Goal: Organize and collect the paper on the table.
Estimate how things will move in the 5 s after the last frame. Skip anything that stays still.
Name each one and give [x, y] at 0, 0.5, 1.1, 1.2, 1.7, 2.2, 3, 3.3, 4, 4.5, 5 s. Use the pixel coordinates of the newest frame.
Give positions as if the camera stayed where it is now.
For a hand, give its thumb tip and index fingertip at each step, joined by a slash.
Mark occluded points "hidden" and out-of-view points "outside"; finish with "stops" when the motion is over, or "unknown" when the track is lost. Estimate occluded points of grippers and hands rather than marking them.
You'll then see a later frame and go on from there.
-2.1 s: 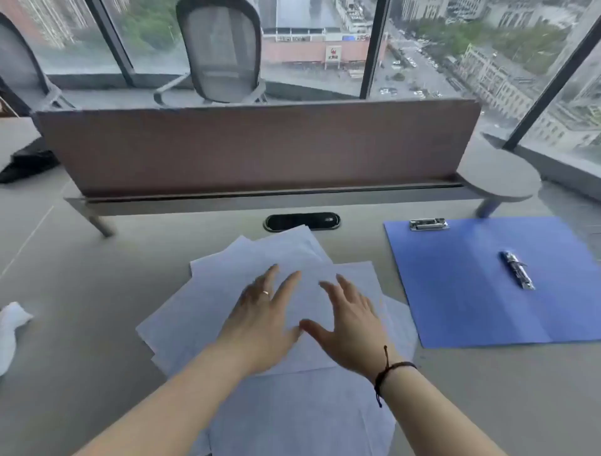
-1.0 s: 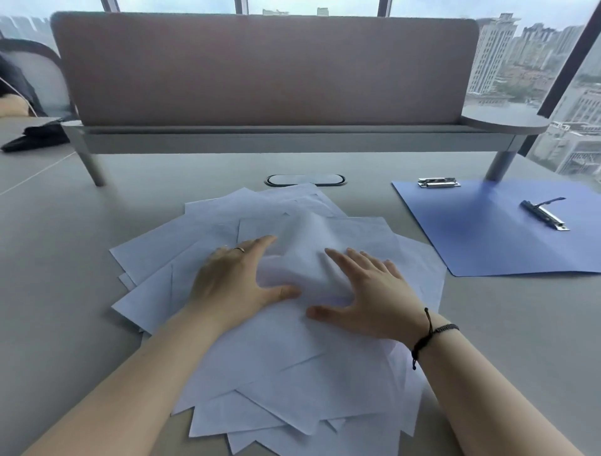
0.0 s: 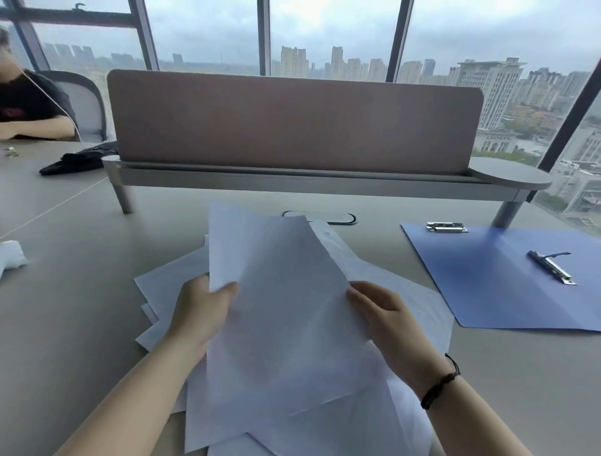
white paper sheets (stack): [282, 301] [226, 237] [261, 262] [274, 278] [288, 286] [227, 235] [279, 274] [254, 244] [282, 295] [299, 310] [297, 210]
white paper sheet: [282, 400] [285, 336] [311, 360] [312, 352] hidden hidden hidden hidden hidden hidden hidden
white paper sheet: hidden hidden hidden hidden [313, 425] [300, 360] [327, 234] hidden hidden hidden hidden
white paper sheet: hidden hidden hidden hidden hidden hidden [299, 423] [299, 423] [343, 350] hidden hidden
left hand: [237, 286]/[244, 285] [212, 274]/[213, 267] [226, 261]/[228, 261] [229, 261]/[234, 261] [241, 274]/[226, 249] [218, 268]/[223, 274] [238, 267]/[229, 250] [239, 269]/[230, 259] [240, 277]/[247, 270] [261, 283]/[248, 249] [262, 272]/[261, 254]
right hand: [347, 293]/[331, 299] [275, 323]/[282, 271] [311, 290]/[324, 277] [341, 287]/[344, 288] [348, 273]/[332, 262] [284, 344]/[319, 297] [342, 292]/[328, 283] [375, 267]/[374, 265] [353, 277]/[344, 283] [352, 270]/[335, 278] [346, 271]/[330, 266]

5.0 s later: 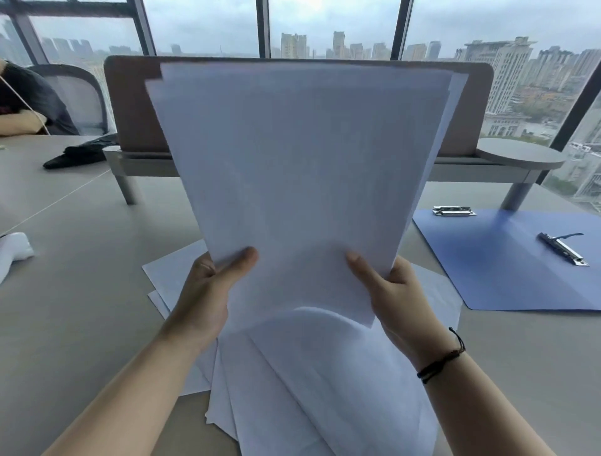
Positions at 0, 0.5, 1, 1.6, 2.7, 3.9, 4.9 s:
white paper sheets (stack): [300, 193] [221, 204] [226, 209] [260, 221] [256, 236] [290, 252] [300, 217]
white paper sheet: [343, 376] [343, 376] [331, 332] [332, 314] hidden hidden hidden
white paper sheet: [268, 409] [268, 409] [268, 409] [268, 409] [268, 409] [401, 261] hidden
left hand: [266, 257]/[265, 239] [216, 244]/[229, 244] [224, 251]/[230, 252] [235, 248]/[240, 246] [242, 263]/[235, 249] [250, 266]/[260, 259] [264, 246]/[267, 236]
right hand: [352, 255]/[336, 250] [334, 307]/[372, 270] [348, 302]/[374, 273] [370, 262]/[358, 265] [339, 294]/[358, 255] [417, 254]/[405, 248] [343, 256]/[331, 253]

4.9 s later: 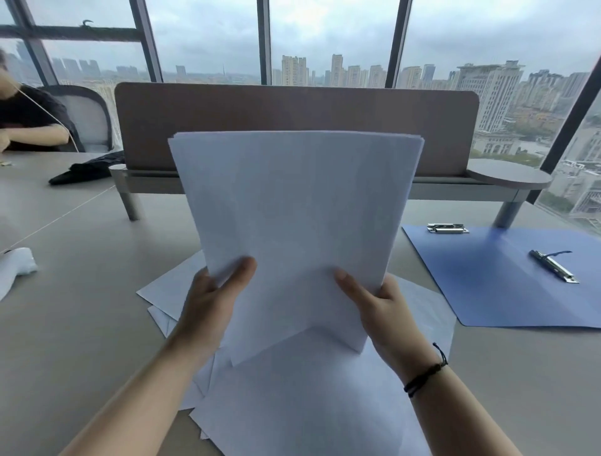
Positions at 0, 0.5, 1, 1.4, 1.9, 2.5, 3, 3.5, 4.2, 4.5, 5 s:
white paper sheets (stack): [296, 235] [185, 222] [186, 231] [214, 240] [257, 244] [293, 282] [223, 245] [246, 246] [224, 229] [223, 225] [258, 261]
white paper sheet: hidden [255, 280] [255, 280] [258, 275] [281, 340] hidden hidden hidden hidden hidden hidden
white paper sheet: hidden hidden hidden hidden hidden hidden [272, 290] [279, 287] [268, 303] [324, 251] [335, 251]
left hand: [261, 262]/[265, 253] [203, 266]/[207, 260] [203, 268]/[201, 266] [221, 276]/[221, 276] [229, 268]/[230, 262] [251, 281]/[237, 254] [216, 280]/[221, 274] [229, 279]/[228, 277] [215, 261]/[213, 260] [216, 259]/[217, 258] [212, 265]/[225, 257]
right hand: [337, 272]/[326, 270] [311, 322]/[323, 294] [275, 263]/[301, 257] [256, 273]/[258, 273] [339, 309]/[329, 310] [343, 301]/[325, 263] [285, 338]/[295, 287] [253, 326]/[279, 286] [320, 288]/[310, 275] [347, 284]/[345, 284] [331, 292]/[320, 284]

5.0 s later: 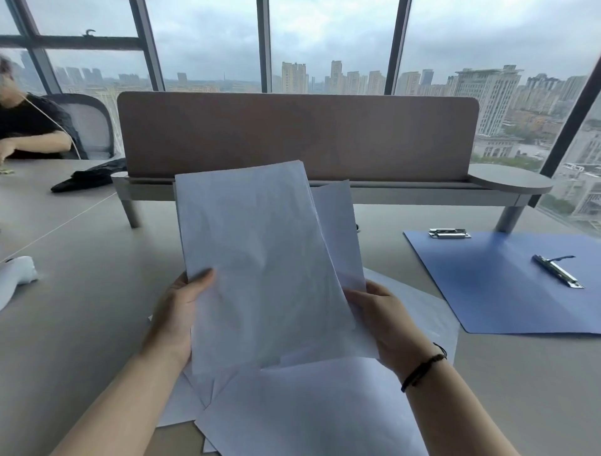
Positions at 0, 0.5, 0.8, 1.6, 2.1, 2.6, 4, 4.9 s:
white paper sheets (stack): [261, 268] [271, 270] [286, 255] [382, 244] [366, 248] [299, 325] [193, 258] [258, 261]
white paper sheet: [310, 409] [310, 409] [310, 409] [310, 409] [319, 392] [311, 409] hidden hidden
white paper sheet: hidden hidden hidden [253, 293] [253, 293] [253, 293] [253, 293] [310, 309]
left hand: [214, 273]/[227, 264] [225, 275]/[234, 261] [241, 267]/[225, 230] [299, 311]/[291, 302] [278, 326]/[284, 312] [248, 290]/[261, 294] [224, 284]/[218, 279] [248, 289]/[256, 286]
right hand: [334, 299]/[323, 291] [336, 298]/[324, 288] [350, 262]/[324, 268] [384, 283]/[380, 279] [377, 282]/[372, 280] [338, 330]/[335, 330] [373, 278]/[368, 282] [341, 283]/[329, 283]

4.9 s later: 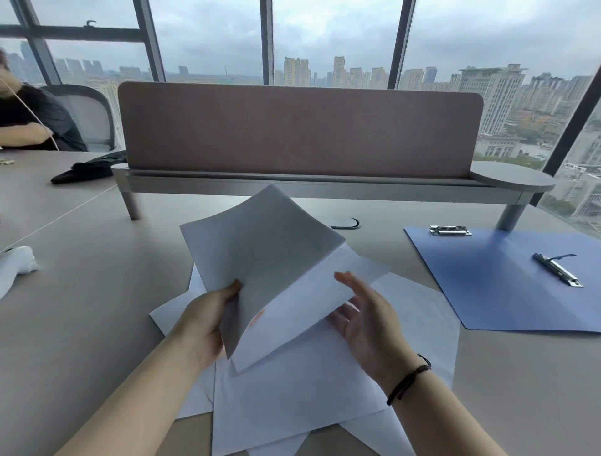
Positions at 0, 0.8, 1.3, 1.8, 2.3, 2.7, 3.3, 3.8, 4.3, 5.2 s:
white paper sheets (stack): [258, 254] [302, 271] [291, 236] [241, 236] [278, 239] [306, 219] [277, 228] [217, 222] [234, 222] [252, 232]
white paper sheet: [296, 390] [296, 390] [296, 390] [296, 360] [352, 284] hidden hidden hidden hidden hidden
white paper sheet: [418, 329] [418, 329] [418, 329] [418, 329] [418, 329] [418, 329] [418, 329] [359, 355] [321, 372] [286, 374]
left hand: [248, 282]/[256, 280] [261, 280]/[267, 273] [262, 271]/[263, 266] [233, 275]/[239, 272] [250, 270]/[251, 260] [262, 268]/[237, 222] [245, 272]/[253, 268] [228, 278]/[226, 279] [235, 277]/[228, 284] [241, 277]/[247, 268]
right hand: [341, 278]/[329, 278] [362, 266]/[351, 250] [337, 284]/[325, 278] [348, 289]/[348, 293] [365, 282]/[349, 281] [355, 272]/[342, 266] [340, 278]/[341, 302] [311, 345]/[336, 298] [270, 411]/[268, 326] [325, 358]/[313, 347]

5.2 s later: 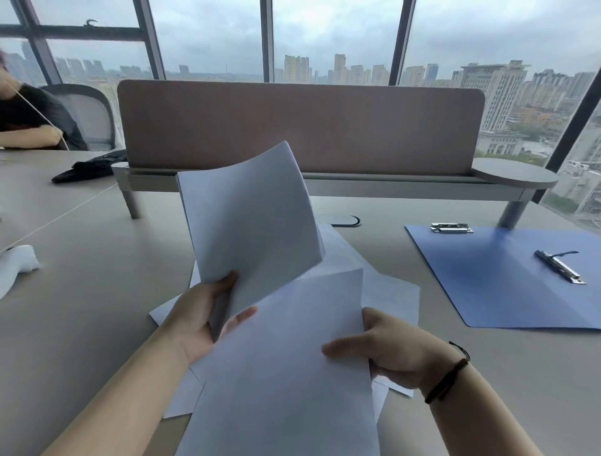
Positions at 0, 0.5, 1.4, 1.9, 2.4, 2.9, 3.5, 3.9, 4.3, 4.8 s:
white paper sheets (stack): [252, 230] [262, 231] [307, 212] [268, 223] [215, 220] [191, 192] [279, 253] [288, 264] [304, 264] [293, 233]
white paper sheet: [286, 371] [319, 354] hidden hidden hidden hidden hidden hidden hidden hidden
white paper sheet: hidden hidden hidden hidden [300, 258] [307, 228] [316, 355] [340, 347] hidden hidden
left hand: [242, 275]/[247, 266] [238, 271]/[240, 262] [258, 269]/[232, 223] [230, 265]/[238, 265] [217, 269]/[212, 268] [204, 255]/[200, 255] [244, 278]/[252, 276] [248, 283]/[254, 280] [256, 282]/[259, 266] [268, 281]/[267, 265]
right hand: [326, 355]/[313, 344] [357, 310]/[342, 295] [356, 270]/[343, 262] [345, 277]/[321, 303] [275, 307]/[285, 281] [354, 253]/[354, 239] [365, 317]/[361, 320] [362, 286]/[352, 277] [366, 263]/[347, 262] [332, 291]/[323, 289]

